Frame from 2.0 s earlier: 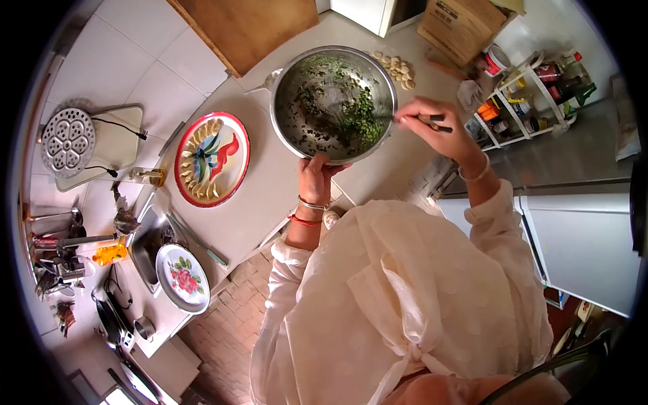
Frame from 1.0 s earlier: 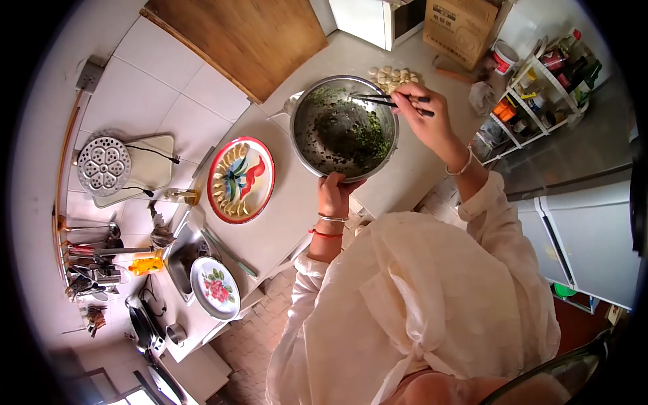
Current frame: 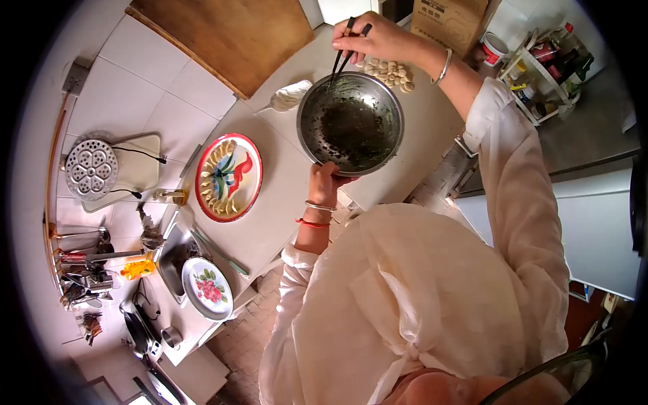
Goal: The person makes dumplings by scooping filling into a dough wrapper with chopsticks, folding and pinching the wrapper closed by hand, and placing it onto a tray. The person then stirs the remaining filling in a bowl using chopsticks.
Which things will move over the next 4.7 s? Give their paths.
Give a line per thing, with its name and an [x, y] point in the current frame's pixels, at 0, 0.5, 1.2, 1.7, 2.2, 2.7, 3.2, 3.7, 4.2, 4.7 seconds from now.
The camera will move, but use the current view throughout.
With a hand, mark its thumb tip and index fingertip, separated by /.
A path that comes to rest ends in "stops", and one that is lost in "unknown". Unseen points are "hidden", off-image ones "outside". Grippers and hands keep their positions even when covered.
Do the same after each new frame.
steel mixing bowl with green filling: [350, 124] [324, 126] [318, 115] [321, 114] [323, 113] [322, 112] [336, 118] [340, 141] [329, 120] [330, 118]
pair of black chopsticks: [342, 56] [380, 84] [376, 87] [362, 98] [348, 84] [365, 75] [322, 56] [287, 123] [355, 96] [356, 107]
left hand: [335, 165]/[349, 162] [318, 166]/[330, 162] [316, 162]/[322, 147] [319, 161]/[325, 146] [318, 160]/[325, 147] [318, 161]/[325, 147] [325, 160]/[337, 157] [329, 166]/[342, 162] [322, 168]/[329, 151] [323, 164]/[331, 149]
right hand: [334, 43]/[339, 49] [379, 73]/[378, 78] [377, 86]/[373, 85] [347, 104]/[342, 101] [349, 85]/[344, 81] [361, 68]/[359, 68] [302, 27]/[312, 35] [276, 130]/[289, 123] [337, 99]/[336, 102] [342, 110]/[337, 114]

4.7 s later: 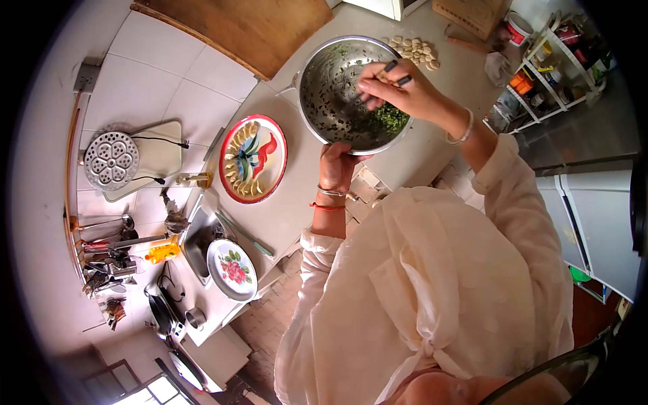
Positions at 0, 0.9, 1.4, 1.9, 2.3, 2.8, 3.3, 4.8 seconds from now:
pair of black chopsticks: [379, 83] [422, 84] [415, 92] [416, 109] [435, 105] [427, 97] [425, 108] [414, 105]
left hand: [347, 143]/[356, 127] [340, 137]/[343, 121] [340, 134]/[347, 119] [340, 139]/[343, 121] [342, 138]/[347, 124] [344, 132]/[348, 120] [343, 134]/[347, 124] [359, 130]/[363, 119]
right hand: [364, 87]/[360, 91] [422, 82]/[412, 76] [401, 92]/[390, 84] [411, 113]/[402, 108] [426, 102]/[417, 99] [427, 99]/[419, 94] [435, 115]/[427, 109] [410, 104]/[401, 98]

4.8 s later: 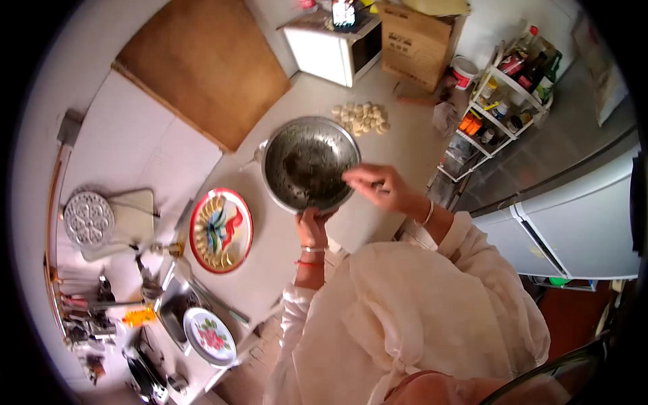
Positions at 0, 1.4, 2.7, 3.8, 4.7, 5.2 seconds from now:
steel mixing bowl with green filling: [311, 166] [312, 173] [298, 172] stops
pair of black chopsticks: [359, 183] [346, 176] [349, 191] [351, 207] [356, 192] [362, 168]
left hand: [315, 206]/[318, 195] [307, 215]/[310, 199] [306, 215]/[307, 207] [308, 212]/[305, 198] stops
right hand: [356, 183]/[347, 179] [339, 179]/[336, 184] [362, 188]/[353, 187] [356, 208]/[345, 202] [350, 194]/[342, 190] [367, 169]/[363, 167]

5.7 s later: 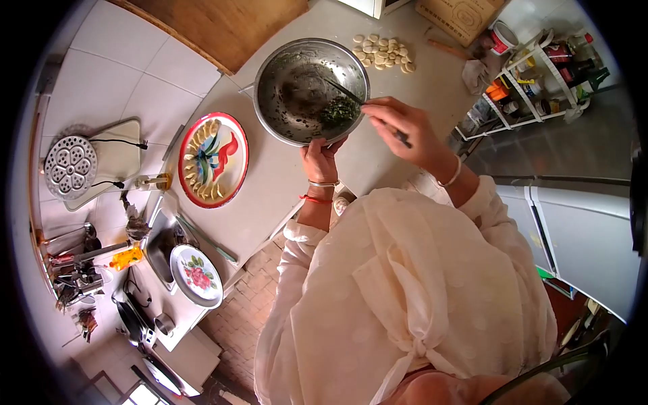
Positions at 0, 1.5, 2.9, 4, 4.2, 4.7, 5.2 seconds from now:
steel mixing bowl with green filling: [311, 92] [306, 127] [276, 130] [275, 129] [275, 129] [275, 129] [293, 124]
pair of black chopsticks: [367, 108] [319, 159] [281, 145] [280, 142] [280, 142] [280, 142] [292, 134]
left hand: [321, 138]/[323, 124] [314, 165]/[322, 155] [270, 160]/[277, 155] [318, 209]/[331, 203] [291, 184]/[303, 174] [271, 121]/[275, 114] [302, 147]/[307, 145]
right hand: [375, 125]/[369, 112] [340, 146]/[351, 117] [405, 158]/[405, 139] [364, 179]/[356, 163] [329, 124]/[309, 130] [303, 101]/[294, 108] [392, 147]/[387, 148]

